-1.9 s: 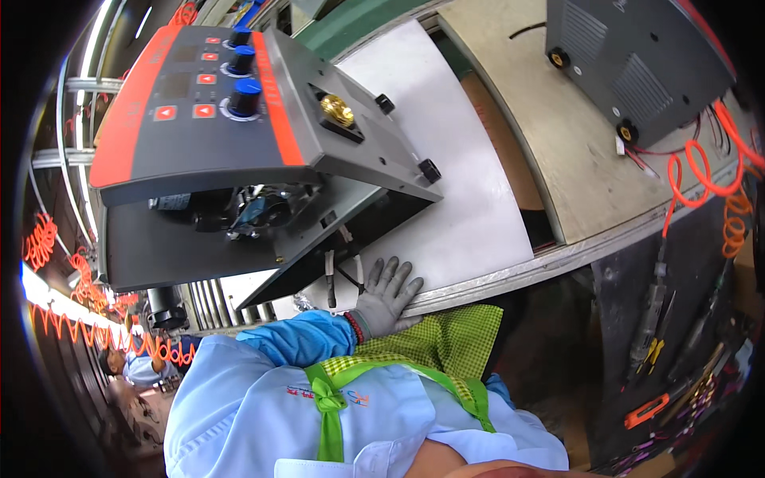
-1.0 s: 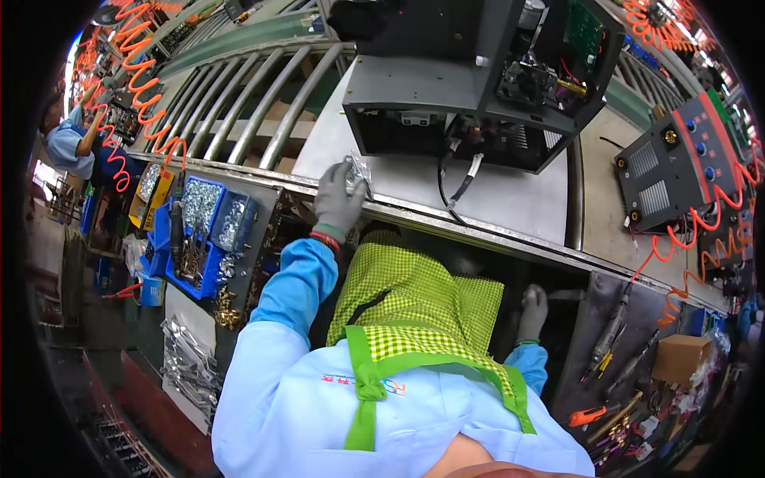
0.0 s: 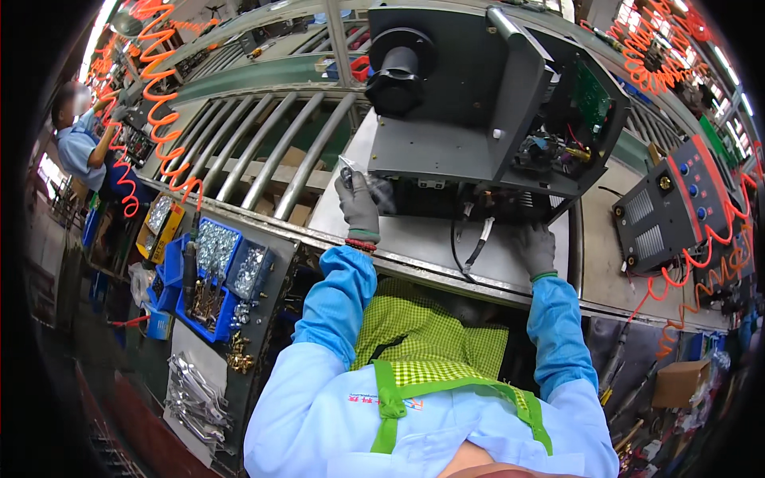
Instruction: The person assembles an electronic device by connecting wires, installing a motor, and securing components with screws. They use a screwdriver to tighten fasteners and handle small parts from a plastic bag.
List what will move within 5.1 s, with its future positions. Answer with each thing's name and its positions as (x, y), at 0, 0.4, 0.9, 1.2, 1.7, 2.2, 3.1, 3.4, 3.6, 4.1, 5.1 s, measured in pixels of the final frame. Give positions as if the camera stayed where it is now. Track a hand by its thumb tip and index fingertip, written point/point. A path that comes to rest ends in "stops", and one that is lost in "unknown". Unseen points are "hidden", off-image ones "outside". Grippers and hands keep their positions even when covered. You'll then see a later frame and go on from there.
small clear plastic parts bag: (369, 186) (352, 171) (356, 175) (526, 261) (492, 261) (506, 245) (514, 274) (517, 284) (519, 296) (523, 256) (516, 263)
open dark grey welding machine chassis: (484, 131) (480, 133) (478, 166) stops
left hand: (355, 173)/(352, 172) (352, 165)/(343, 166) (342, 169)/(349, 158) (529, 247)/(528, 245) (484, 248)/(483, 233) (500, 252)/(499, 236) (511, 266)/(511, 270) (519, 272)/(515, 274) (522, 287)/(518, 287) (517, 251)/(524, 249) (515, 259)/(518, 260)
right hand: (517, 238)/(525, 228) (515, 238)/(520, 231) (469, 248)/(484, 230) (409, 289)/(421, 268) (516, 298)/(526, 283) (513, 257)/(517, 249) (520, 272)/(519, 267) (530, 273)/(522, 272) (533, 282)/(523, 282) (529, 260)/(529, 252) (522, 265)/(522, 263)

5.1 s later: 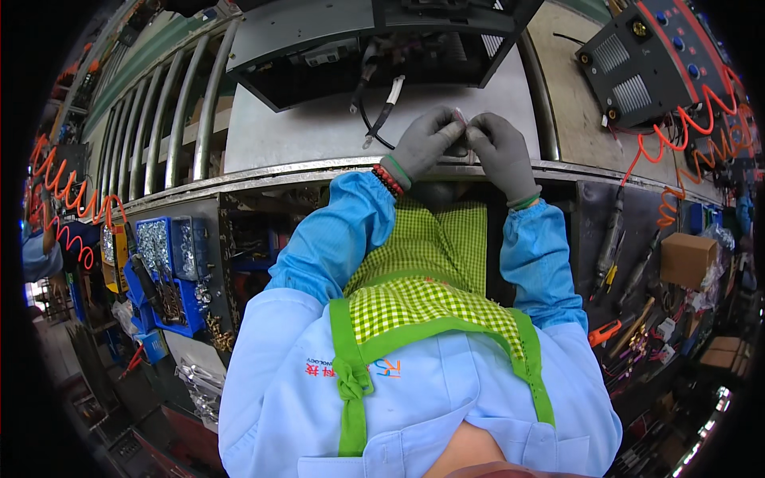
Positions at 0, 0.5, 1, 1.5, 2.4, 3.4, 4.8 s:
small clear plastic parts bag: (463, 131) (469, 137) (473, 135) (459, 140) (498, 114) (432, 120) (431, 121)
thin metal rod: hidden hidden hidden hidden (512, 109) (484, 118) (484, 118)
left hand: (462, 126)/(466, 126) (468, 121)/(470, 121) (475, 116)/(475, 120) (471, 107)/(468, 118) (450, 111)/(467, 124) (401, 127)/(395, 124) (414, 118)/(409, 108)
right hand: (472, 131)/(473, 129) (473, 130)/(470, 131) (482, 120)/(475, 125) (496, 114)/(493, 108) (521, 105)/(510, 98) (514, 120)/(508, 118) (451, 126)/(448, 119)

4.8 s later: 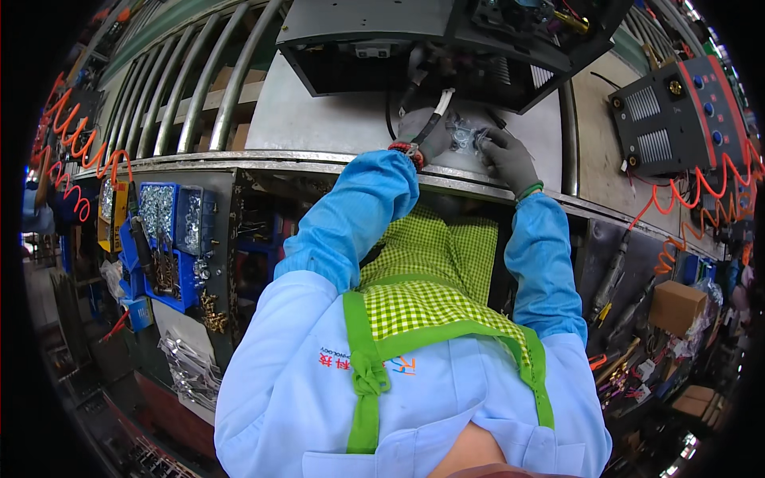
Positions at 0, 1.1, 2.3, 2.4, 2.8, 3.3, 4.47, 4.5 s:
small clear plastic parts bag: (466, 136) (443, 143) (438, 143) stops
left hand: (447, 129)/(443, 117) (433, 157)/(424, 140) (432, 150)/(424, 143) (429, 151)/(421, 143) (417, 125)/(406, 119) (425, 135)/(427, 120) (429, 126)/(429, 122) (427, 126)/(426, 122)
right hand: (482, 144)/(479, 136) (451, 146)/(462, 145) (459, 147)/(467, 136) (463, 143)/(469, 136) (448, 140)/(458, 149) (451, 140)/(445, 140) (450, 143)/(451, 134) (450, 144)/(452, 133)

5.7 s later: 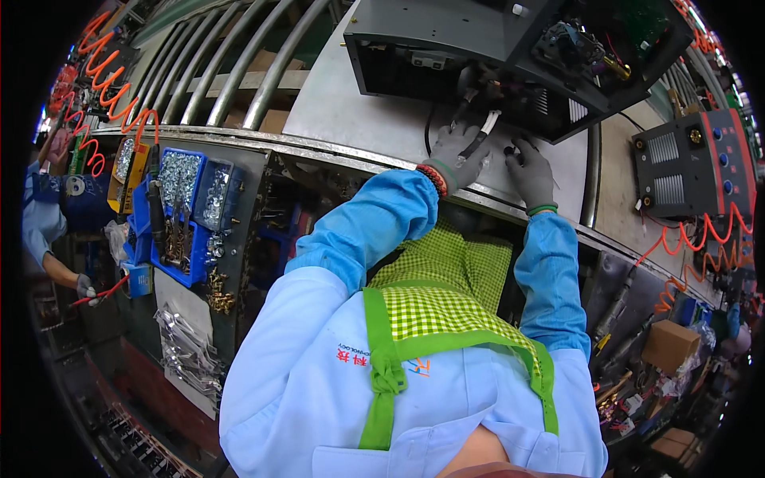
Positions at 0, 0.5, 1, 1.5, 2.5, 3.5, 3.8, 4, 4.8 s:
small clear plastic parts bag: (485, 160) (507, 184) (680, 334) (699, 358) hidden hidden hidden hidden hidden
wire feed motor assembly: (574, 45) (574, 45) (574, 45) (574, 45) (562, 8) (576, 14) stops
left hand: (479, 161)/(485, 148) (498, 182)/(501, 161) (501, 160)/(505, 147) (501, 153)/(506, 140) (529, 99)/(532, 74) (539, 108)/(531, 72) (543, 107)/(529, 78) stops
right hand: (512, 156)/(520, 140) (500, 190)/(505, 171) (670, 328)/(678, 319) (712, 359)/(717, 367) outside outside outside outside outside

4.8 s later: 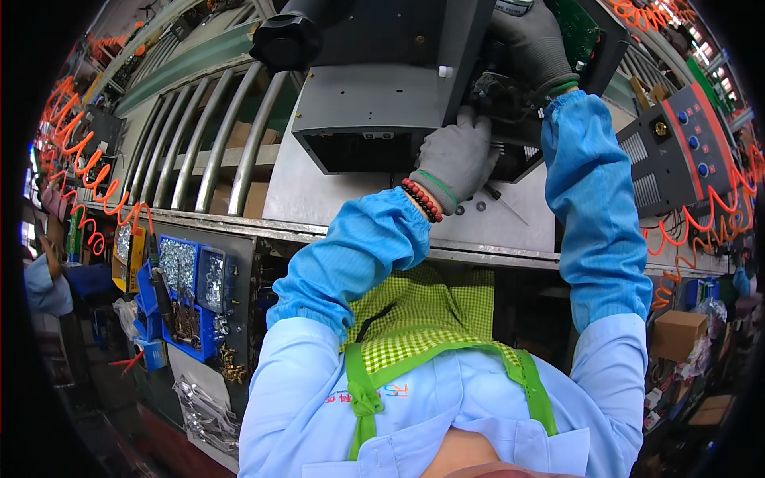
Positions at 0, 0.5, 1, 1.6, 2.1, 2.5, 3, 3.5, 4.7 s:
wire feed motor assembly: (504, 51) (506, 54) (507, 52) (511, 65) (514, 63) (515, 60) (514, 56) (514, 59) (493, 53)
left hand: (494, 153)/(474, 129) (493, 153)/(477, 127) (508, 152)/(501, 123) (520, 154)/(508, 151) (479, 199)/(477, 191) (499, 193)/(504, 178) (485, 142)/(488, 120) (500, 166)/(489, 127) (524, 99)/(462, 62)
right hand: (473, 7)/outside (488, 10)/outside (489, 9)/outside (496, 18)/outside (509, 15)/outside (509, 13)/outside (509, 10)/outside (508, 14)/outside (472, 12)/outside

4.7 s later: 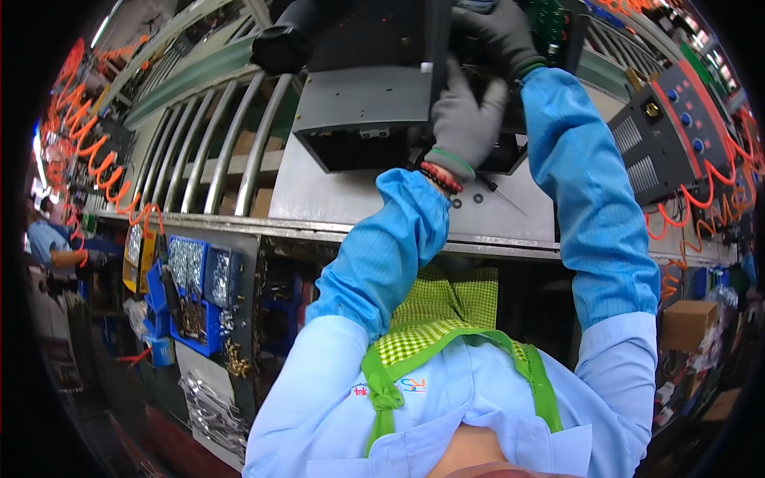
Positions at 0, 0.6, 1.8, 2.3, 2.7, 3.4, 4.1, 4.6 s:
wire feed motor assembly: (476, 48) (462, 43) (467, 37) (468, 37) (467, 38) (462, 40) (468, 35) (480, 35)
left hand: (503, 86)/(444, 57) (483, 49)/(456, 44) (489, 50)/(465, 44) (486, 52)/(465, 48) (486, 51)/(464, 48) (485, 50)/(459, 47) (495, 51)/(473, 47) (499, 49)/(481, 43)
right hand: (447, 10)/outside (519, 88)/(524, 86) (508, 93)/(511, 81) (506, 97)/(509, 85) (515, 104)/(523, 85) (518, 75)/(510, 75) (509, 91)/(513, 85) (537, 89)/(555, 76)

